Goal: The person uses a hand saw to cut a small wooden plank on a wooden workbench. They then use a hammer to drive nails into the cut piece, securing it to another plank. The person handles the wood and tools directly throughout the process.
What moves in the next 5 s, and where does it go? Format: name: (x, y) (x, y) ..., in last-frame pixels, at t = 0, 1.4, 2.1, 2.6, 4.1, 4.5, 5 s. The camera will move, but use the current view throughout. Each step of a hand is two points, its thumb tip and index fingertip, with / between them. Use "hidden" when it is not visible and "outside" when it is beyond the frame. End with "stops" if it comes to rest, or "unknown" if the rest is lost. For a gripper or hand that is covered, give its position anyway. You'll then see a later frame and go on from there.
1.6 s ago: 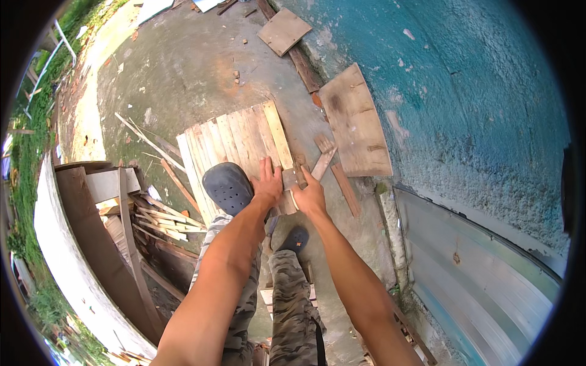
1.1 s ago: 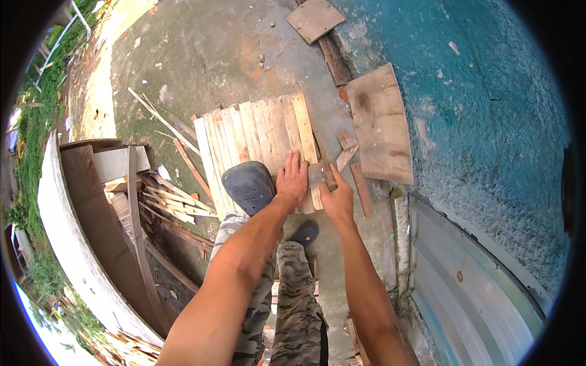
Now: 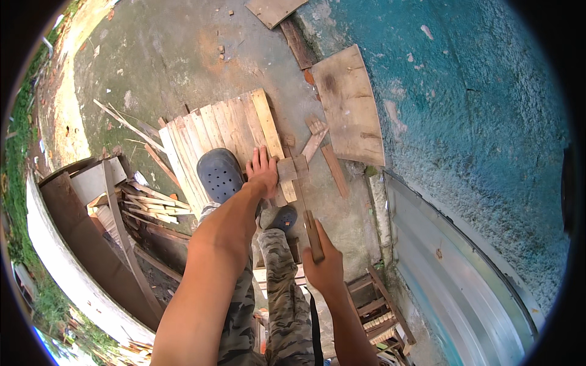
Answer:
hand saw with wooden handle: (306, 210) (307, 242) (301, 181) (316, 237) (309, 226) (293, 161) (301, 185)
right hand: (308, 252)/(318, 223) (303, 290)/(316, 255) (305, 210)/(311, 188) (322, 265)/(329, 238) (312, 266)/(321, 241) (298, 191)/(305, 170) (306, 223)/(314, 202)

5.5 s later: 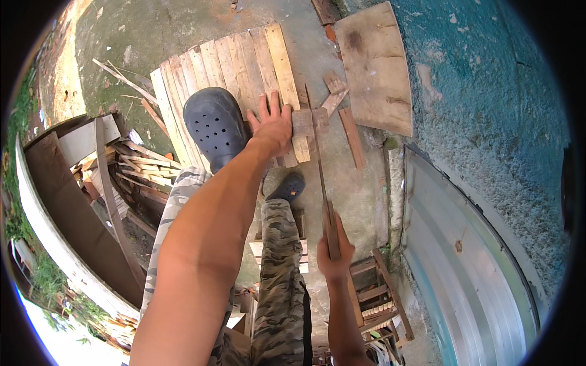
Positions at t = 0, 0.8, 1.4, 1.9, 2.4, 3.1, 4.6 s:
hand saw with wooden handle: (324, 192) (317, 131) (316, 131) (316, 136) (310, 124) (313, 115) (314, 111)
left hand: (278, 139)/(283, 107) (282, 145)/(285, 115) (282, 149)/(287, 121) (283, 148)/(289, 114) (286, 106)/(274, 92) (283, 88)/(271, 80) (286, 97)/(270, 77)
right hand: (327, 227)/(340, 196) (318, 181)/(328, 156) (316, 180)/(328, 154) (312, 181)/(325, 153) (314, 164)/(323, 135) (321, 149)/(329, 121) (318, 146)/(327, 119)

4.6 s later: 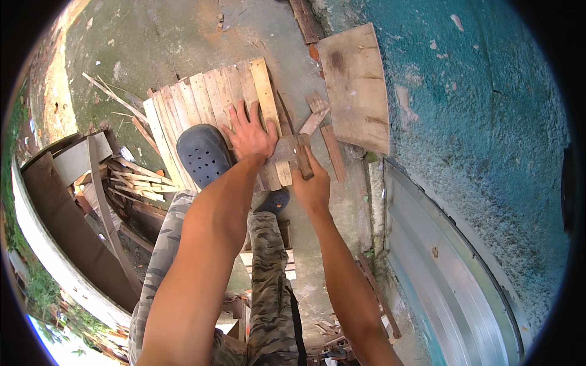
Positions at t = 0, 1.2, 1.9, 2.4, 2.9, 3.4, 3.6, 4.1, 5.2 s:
hand saw with wooden handle: (295, 142) (304, 191) (309, 241) (300, 184) (296, 190) (296, 255) (279, 260) (308, 233) (273, 254)
short wooden plank with white stripe: (279, 151) (277, 151) (276, 155) (271, 148) (251, 152) (240, 228) (228, 245) (216, 292) (228, 321)
left hand: (270, 125)/(255, 105) (265, 122)/(252, 102) (268, 125)/(254, 103) (275, 121)/(262, 102) (263, 154)/(265, 126) (249, 246)/(239, 195) (238, 265)/(234, 212) (232, 307)/(221, 258) (218, 312)/(245, 290)
right hand: (299, 174)/(307, 148) (305, 241)/(316, 213) (309, 272)/(322, 244) (301, 224)/(313, 197) (296, 229)/(312, 201) (315, 295)/(326, 284) (307, 305)/(311, 291) (302, 298)/(338, 266) (264, 308)/(302, 262)

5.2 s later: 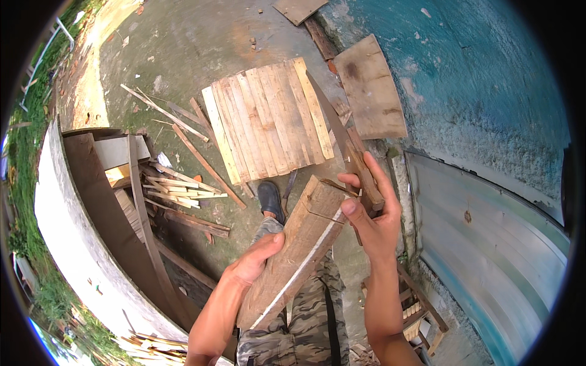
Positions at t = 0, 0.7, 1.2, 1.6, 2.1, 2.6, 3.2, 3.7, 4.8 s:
hand saw with wooden handle: (344, 139) (372, 148) (394, 144) (402, 147) (377, 181) (367, 185) (370, 189) (363, 161) (366, 161)
short wooden plank with white stripe: (293, 252) (318, 255) (325, 249) (331, 189) (290, 133) (290, 138) (294, 135) (291, 134) (314, 133)
left hand: (284, 237)/(304, 235) (316, 245)/(322, 238) (324, 227)/(319, 224) (347, 212)/(328, 168) (307, 141)/(309, 112) (307, 142)/(302, 116) (312, 140)/(308, 116) (307, 139)/(300, 115) (315, 111)/(300, 99)
right hand: (340, 201)/(365, 158) (377, 199)/(385, 167) (387, 190)/(396, 169) (388, 171)/(395, 162) (375, 218)/(383, 207) (374, 225)/(382, 206) (377, 228)/(383, 206) (365, 202)/(372, 180) (374, 199)/(380, 173)

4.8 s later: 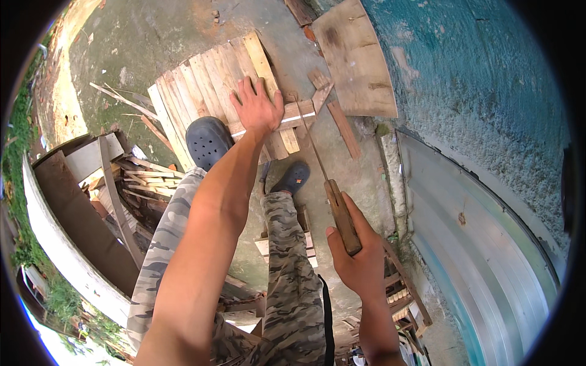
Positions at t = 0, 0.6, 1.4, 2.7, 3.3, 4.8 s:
hand saw with wooden handle: (324, 174) (300, 107) (296, 96) (347, 205) (327, 198) (325, 196)
left hand: (278, 93)/(259, 79) (278, 98)/(261, 79) (279, 103)/(261, 82) (287, 113)/(268, 97) (270, 88)/(244, 79) (270, 90)/(244, 79)
right hand: (329, 226)/(342, 190) (303, 142)/(311, 120) (299, 122)/(307, 100) (347, 255)/(364, 226) (332, 260)/(347, 227) (331, 248)/(343, 213)

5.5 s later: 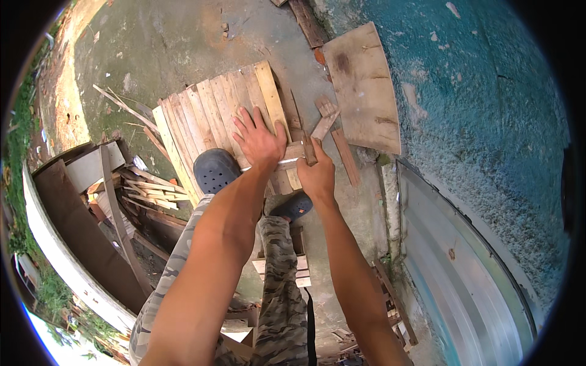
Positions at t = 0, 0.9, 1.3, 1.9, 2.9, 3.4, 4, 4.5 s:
hand saw with wooden handle: (304, 135) (321, 207) (324, 241) (326, 235) (328, 245) (326, 238) (326, 240) (325, 247)
right hand: (307, 166)/(315, 141) (321, 238)/(332, 205) (324, 286)/(336, 256) (328, 267)/(339, 236) (330, 282)/(340, 255) (328, 275)/(337, 248) (329, 266)/(336, 239) (322, 275)/(334, 248)

